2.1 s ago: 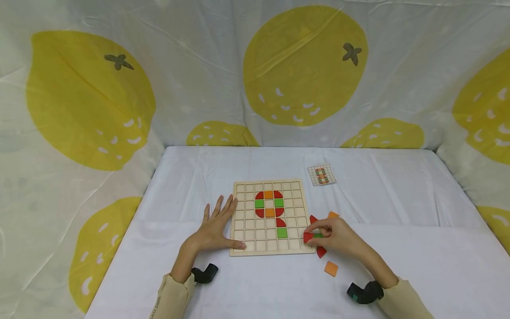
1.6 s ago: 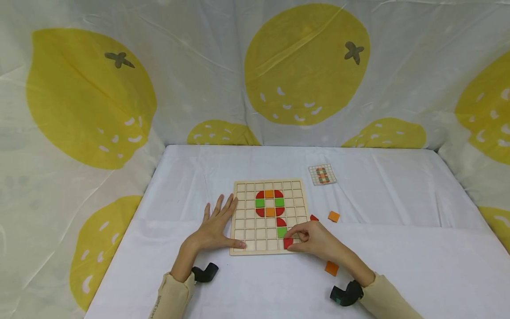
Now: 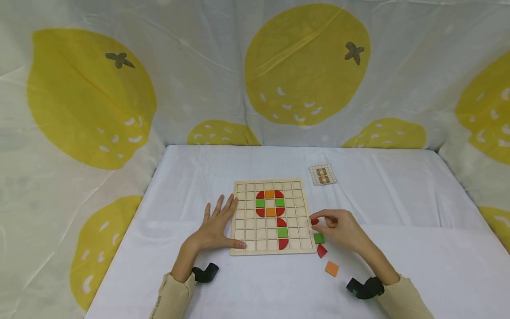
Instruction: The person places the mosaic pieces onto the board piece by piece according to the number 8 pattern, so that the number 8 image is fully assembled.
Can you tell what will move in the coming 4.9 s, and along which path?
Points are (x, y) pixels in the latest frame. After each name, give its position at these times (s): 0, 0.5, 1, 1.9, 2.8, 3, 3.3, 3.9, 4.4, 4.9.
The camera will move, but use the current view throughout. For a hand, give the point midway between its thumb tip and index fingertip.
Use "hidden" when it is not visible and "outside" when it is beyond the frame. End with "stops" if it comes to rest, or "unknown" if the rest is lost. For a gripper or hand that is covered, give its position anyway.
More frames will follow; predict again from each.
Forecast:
orange square tile: (333, 216) (332, 216) (325, 218) (281, 221) (272, 222) stops
right hand: (307, 225) (331, 220) (324, 219) (277, 223) (268, 224) (268, 224) (269, 223) (304, 229) (317, 241) (327, 264)

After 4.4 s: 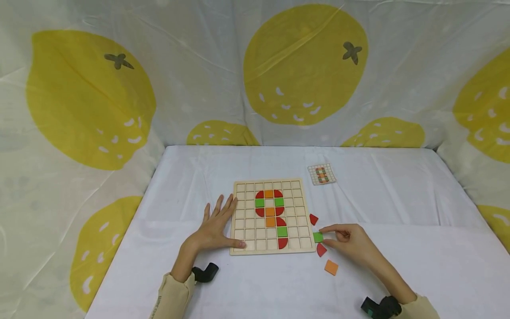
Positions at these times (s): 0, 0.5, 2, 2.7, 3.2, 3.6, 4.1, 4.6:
orange square tile: (331, 268) (331, 268) (328, 255) (328, 254) (330, 242) (304, 239) (274, 242) (273, 243)
right hand: (317, 240) (327, 263) (325, 257) (326, 254) (328, 245) (302, 241) (272, 246) (270, 247)

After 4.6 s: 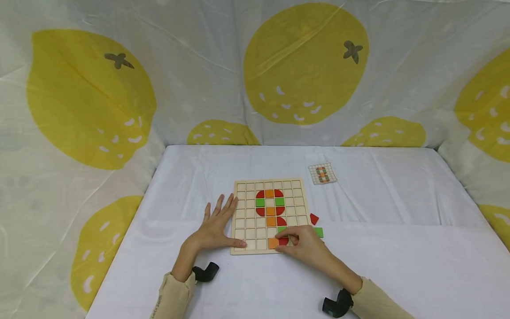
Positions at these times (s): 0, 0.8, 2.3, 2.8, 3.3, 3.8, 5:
right hand: (270, 246) (270, 246) (309, 223) (308, 221) (308, 220) (314, 219) (314, 216)

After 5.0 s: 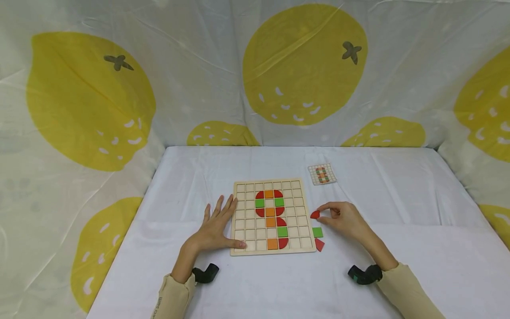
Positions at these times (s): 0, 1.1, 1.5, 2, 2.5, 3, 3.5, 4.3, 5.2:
red quarter-circle tile: (315, 214) (263, 223) stops
green square tile: (318, 232) (318, 232) (318, 232) (318, 232) (318, 232) (318, 232) (318, 232) (320, 224) (266, 232)
right hand: (313, 217) (260, 224) (257, 224) (256, 224) (259, 224) (301, 221) (316, 234) (319, 228) (264, 235)

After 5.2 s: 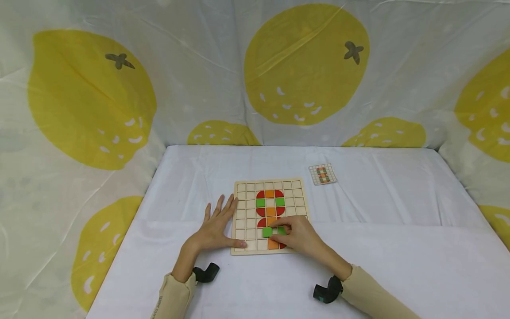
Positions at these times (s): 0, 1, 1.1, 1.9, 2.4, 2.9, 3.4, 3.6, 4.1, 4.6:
red quarter-circle tile: (320, 244) (320, 244) (320, 244) (320, 244) (320, 244) (320, 243) (321, 234) (321, 234) (322, 226) (277, 240)
right hand: (265, 235) (258, 235) (258, 234) (283, 230) (315, 239) (316, 247) (320, 238) (319, 237) (320, 230) (276, 243)

